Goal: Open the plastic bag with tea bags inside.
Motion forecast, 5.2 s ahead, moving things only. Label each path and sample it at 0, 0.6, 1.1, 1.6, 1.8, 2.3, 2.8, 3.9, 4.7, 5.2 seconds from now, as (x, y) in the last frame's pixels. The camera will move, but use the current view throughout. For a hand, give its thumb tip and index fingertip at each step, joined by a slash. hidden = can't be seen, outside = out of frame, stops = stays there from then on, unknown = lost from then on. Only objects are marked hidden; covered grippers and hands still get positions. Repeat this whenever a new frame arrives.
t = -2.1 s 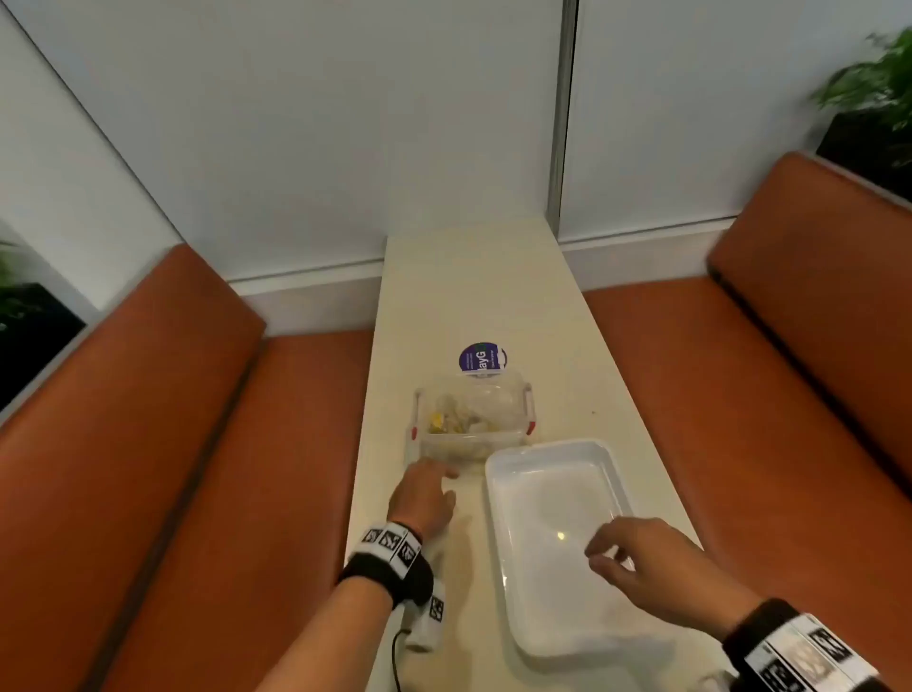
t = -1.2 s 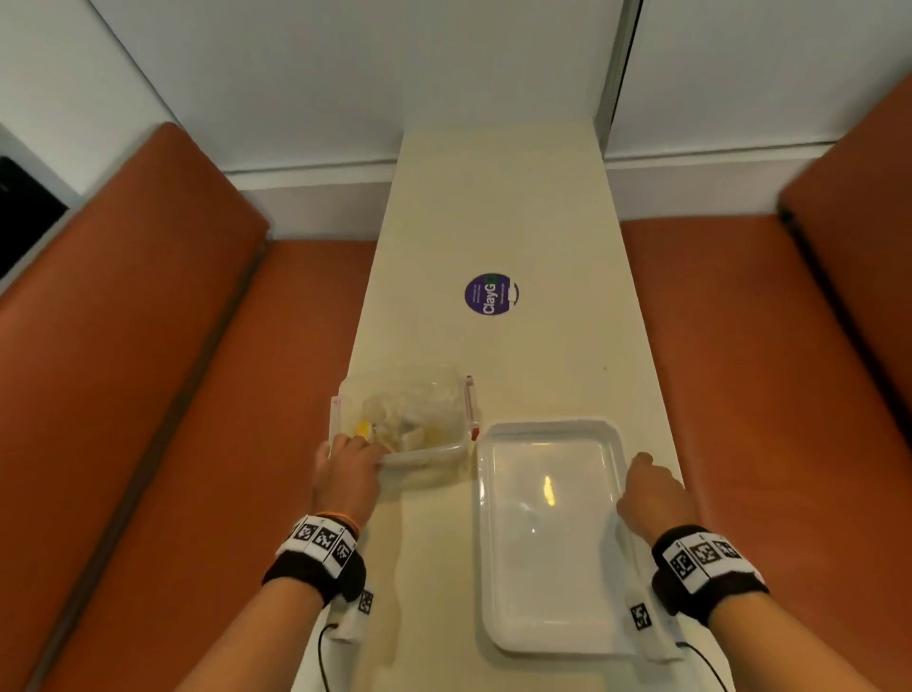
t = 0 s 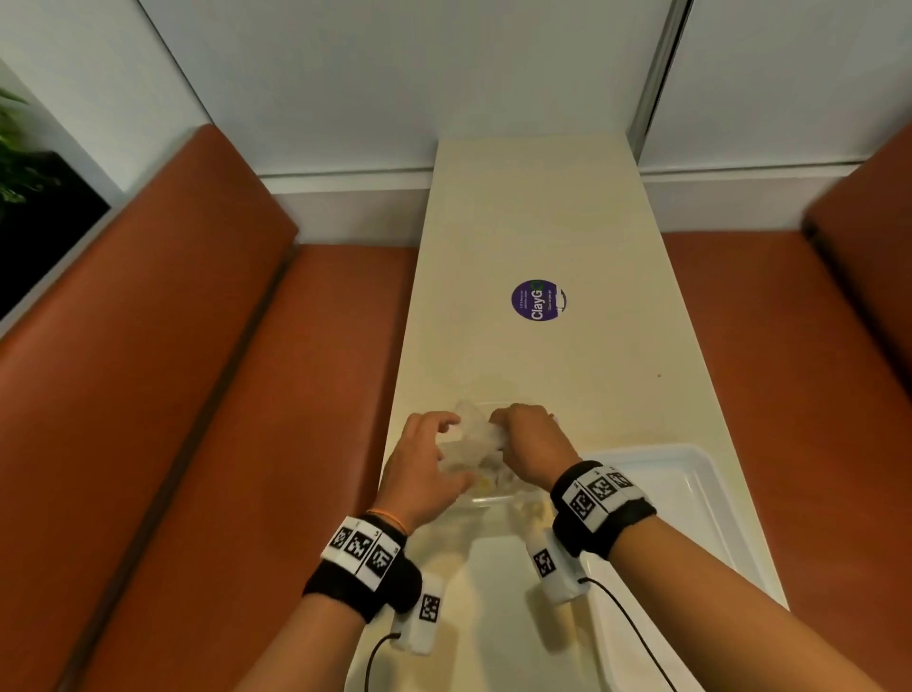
clear plastic container with red clips: (477, 459) (489, 457) (482, 398) (488, 373) stops
white plastic tray: (670, 564) (670, 564) (670, 564) (670, 564) (670, 564) (656, 568) (612, 531) (608, 519) stops
translucent plastic bag of tea bags: (473, 445) (418, 448) (463, 558) (477, 534) (481, 532) (466, 541) (467, 537) (449, 502) (448, 541) (471, 541)
left hand: (478, 471)/(462, 419) (395, 473)/(394, 472) (431, 582)/(447, 567) (457, 563)/(461, 527) (475, 563)/(448, 493) (590, 579)/(573, 569) (538, 537)/(536, 546) (425, 476)/(431, 472) (392, 524)/(401, 527) (446, 531)/(437, 515)
right hand: (514, 441)/(499, 443) (512, 514)/(503, 451) (520, 420)/(511, 423) (520, 414)/(513, 373) (624, 444)/(627, 407) (727, 520)/(735, 542) (666, 494)/(689, 482) (468, 481)/(458, 429) (489, 508)/(494, 541) (495, 469)/(487, 517)

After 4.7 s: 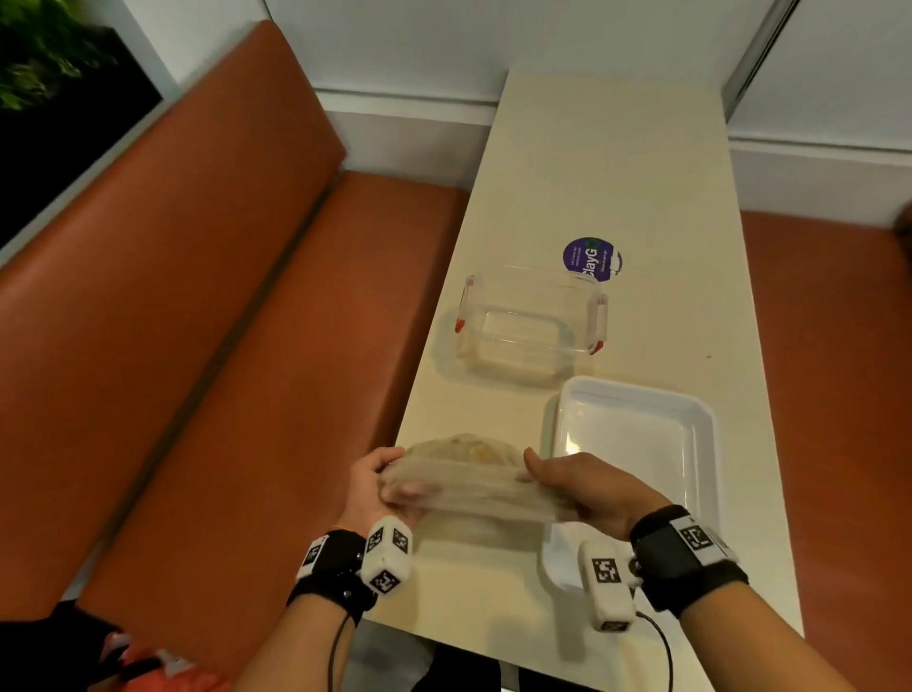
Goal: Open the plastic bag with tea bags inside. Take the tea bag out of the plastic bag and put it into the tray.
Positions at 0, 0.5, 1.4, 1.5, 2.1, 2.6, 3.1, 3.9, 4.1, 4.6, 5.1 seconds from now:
translucent plastic bag of tea bags: (470, 478) (494, 485) (475, 464) (474, 465) (483, 477) (468, 457) (473, 447) (478, 451) (478, 454) (472, 449) (483, 452)
left hand: (418, 453)/(426, 457) (471, 468)/(461, 453) unknown
right hand: (519, 453)/(517, 487) (530, 417)/(514, 462) (539, 434)/(533, 433) (513, 436)/(530, 435) (526, 449)/(527, 463) (523, 455)/(500, 443) (520, 454)/(498, 443) (512, 433)/(526, 425) (527, 422)/(520, 425) (486, 468)/(470, 431) (506, 456)/(512, 432)

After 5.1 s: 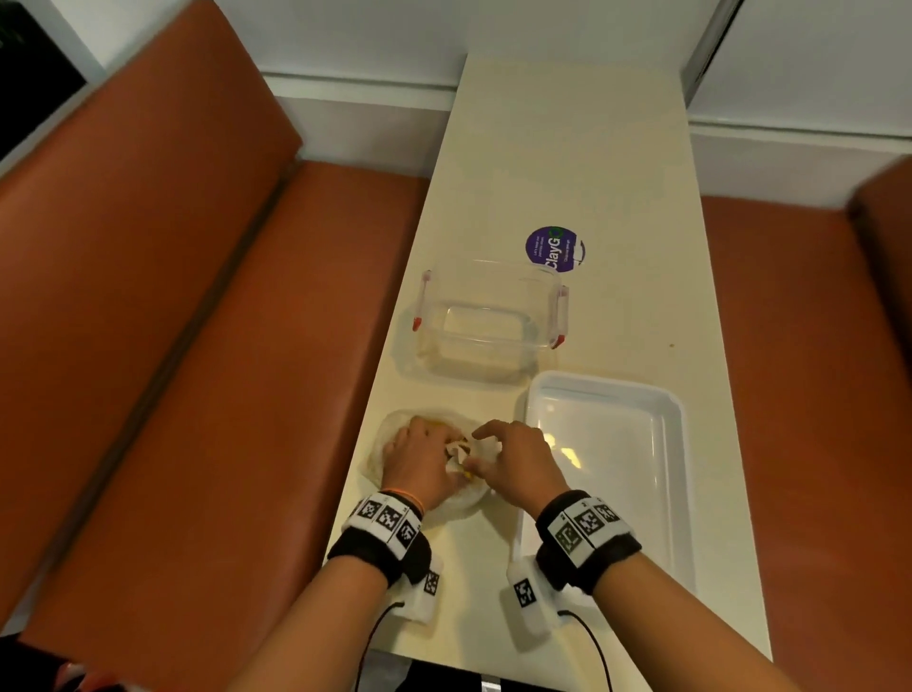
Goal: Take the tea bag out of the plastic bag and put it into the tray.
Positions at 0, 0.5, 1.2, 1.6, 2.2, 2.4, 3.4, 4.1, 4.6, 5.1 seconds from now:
bunch of tea bags: hidden (432, 444) (413, 459) (406, 468) (395, 470) (391, 476) (388, 470) (442, 496) (533, 514) (550, 514)
tea bag with yellow tag: hidden hidden hidden hidden hidden hidden hidden hidden (566, 489) (591, 450)
left hand: (466, 470)/(458, 432) (438, 460)/(441, 435) (405, 476)/(426, 443) (402, 484)/(433, 445) (393, 427)/(423, 436) (395, 444)/(412, 445) (397, 432)/(413, 434) (470, 448)/(469, 470) (558, 479)/(568, 471) (569, 461)/(575, 478)
right hand: (467, 460)/(473, 434) (512, 455)/(537, 438) (463, 493)/(469, 434) (428, 481)/(426, 446) (400, 474)/(403, 451) (396, 485)/(412, 445) (420, 480)/(423, 453) (465, 510)/(450, 505) (579, 485)/(577, 482) (620, 448)/(612, 445)

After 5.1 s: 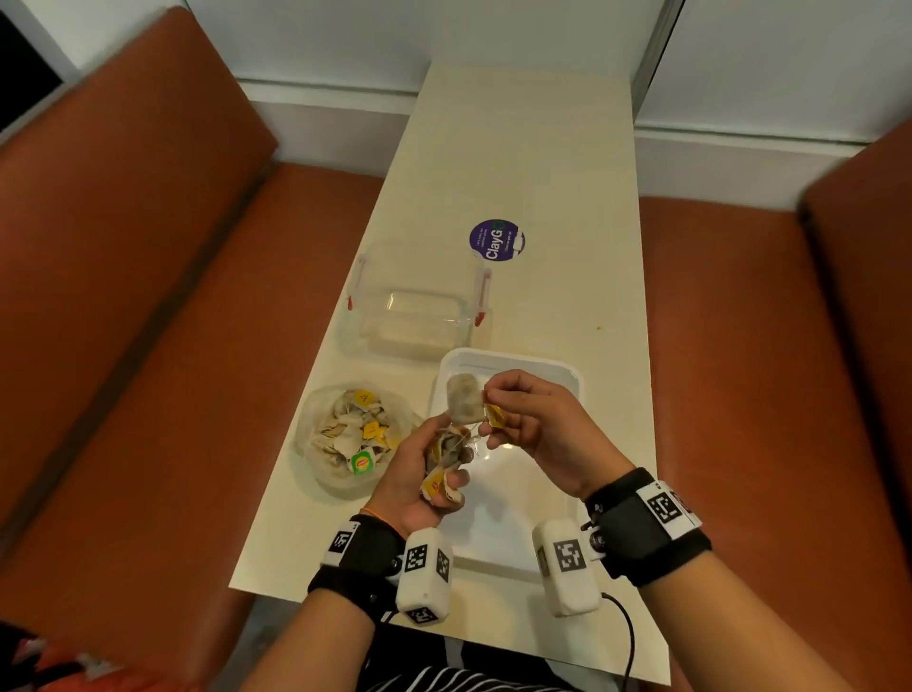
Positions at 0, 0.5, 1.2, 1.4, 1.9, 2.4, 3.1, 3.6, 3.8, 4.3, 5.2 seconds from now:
bunch of tea bags: (443, 465) (436, 457) (422, 438) (405, 441) (452, 431) (468, 433) (438, 444) (453, 440) (458, 442) (456, 443) (411, 459)
tea bag with yellow tag: (465, 398) (469, 429) (495, 370) (510, 360) (502, 418) (511, 413) (473, 408) (494, 408) (496, 408) (490, 399) (458, 373)
left hand: (460, 416)/(471, 435) (457, 403)/(466, 419) (434, 392)/(443, 402) (419, 395)/(419, 411) (491, 396)/(492, 421) (503, 403)/(500, 420) (466, 402)/(462, 419) (485, 405)/(474, 416) (477, 400)/(482, 413) (485, 414)/(488, 417) (425, 420)/(434, 432)
right hand: (489, 396)/(485, 395) (486, 403)/(483, 407) (498, 385)/(491, 367) (514, 374)/(505, 352) (502, 431)/(485, 400) (516, 442)/(491, 392) (511, 399)/(508, 398) (492, 438)/(485, 419) (497, 406)/(496, 410) (489, 394)/(494, 405) (462, 371)/(459, 370)

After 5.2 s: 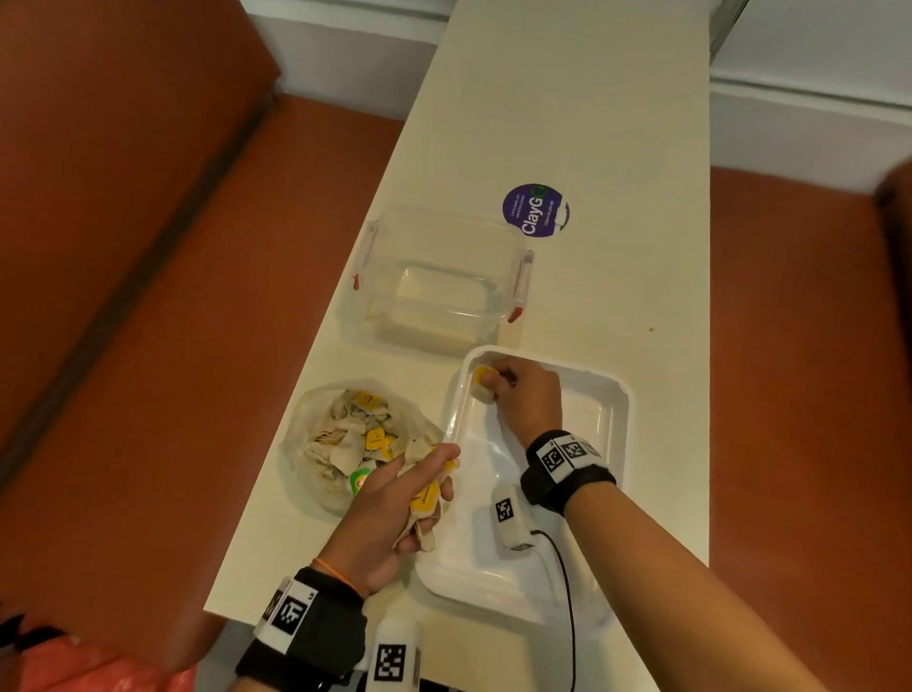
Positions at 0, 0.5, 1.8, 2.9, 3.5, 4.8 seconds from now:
bunch of tea bags: (425, 497) (431, 517) (451, 554) (453, 549) (448, 550) (427, 571)
tea bag with yellow tag: hidden hidden hidden (499, 476) (477, 506) (480, 389)
left hand: (446, 455)/(453, 456) (450, 479)/(458, 476) (469, 515)/(467, 542) (475, 517)/(477, 497) (471, 490)/(478, 498) (448, 518)/(453, 501)
right hand: (487, 373)/(484, 372) (488, 382)/(496, 369) (489, 380)/(510, 342) (515, 463)/(513, 459) (500, 530)/(495, 515) (487, 385)/(494, 377)

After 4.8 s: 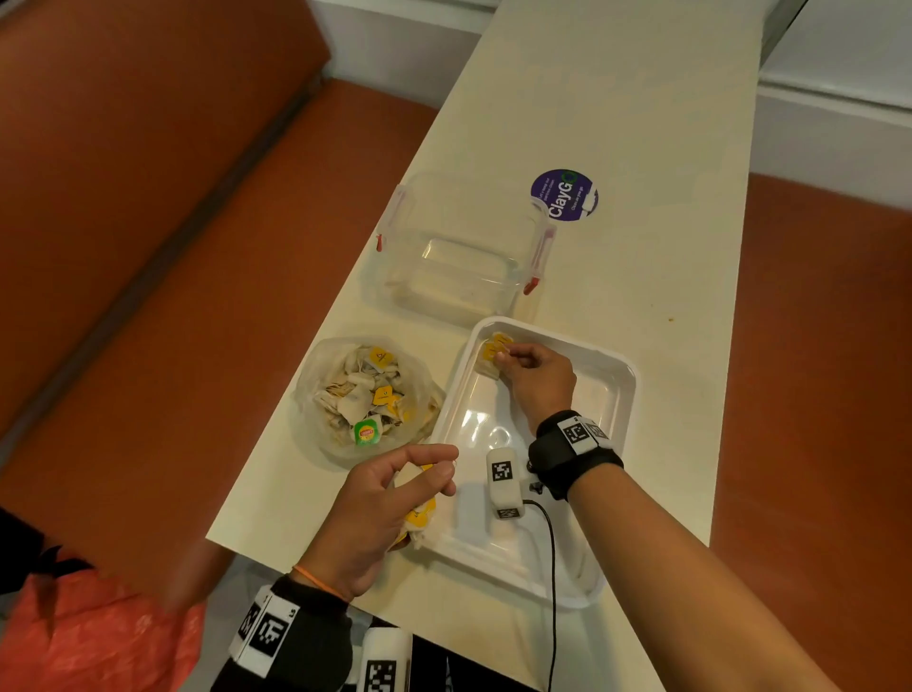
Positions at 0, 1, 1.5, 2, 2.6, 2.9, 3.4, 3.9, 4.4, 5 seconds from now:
bunch of tea bags: (418, 511) (427, 494) (432, 479) (447, 492) (427, 498) (454, 503) (437, 509) (421, 513) (418, 517) (420, 526)
tea bag with yellow tag: hidden hidden (439, 453) (456, 461) (485, 434) (487, 435) (487, 378) (487, 366) stops
left hand: (443, 462)/(451, 450) (442, 447)/(456, 439) (416, 407)/(467, 413) (469, 480)/(482, 428) (442, 440)/(441, 453) (471, 440)/(478, 448) (453, 447)/(454, 445) (433, 455)/(436, 455) (431, 462)/(434, 464) (433, 466)/(436, 470)
right hand: (497, 356)/(506, 349) (508, 353)/(518, 345) (452, 464)/(440, 435) (473, 440)/(477, 442) (501, 420)/(502, 421) (493, 423)/(497, 423) (491, 373)/(494, 374) (492, 357)/(494, 356) (492, 360)/(493, 358) (493, 370)/(506, 356)

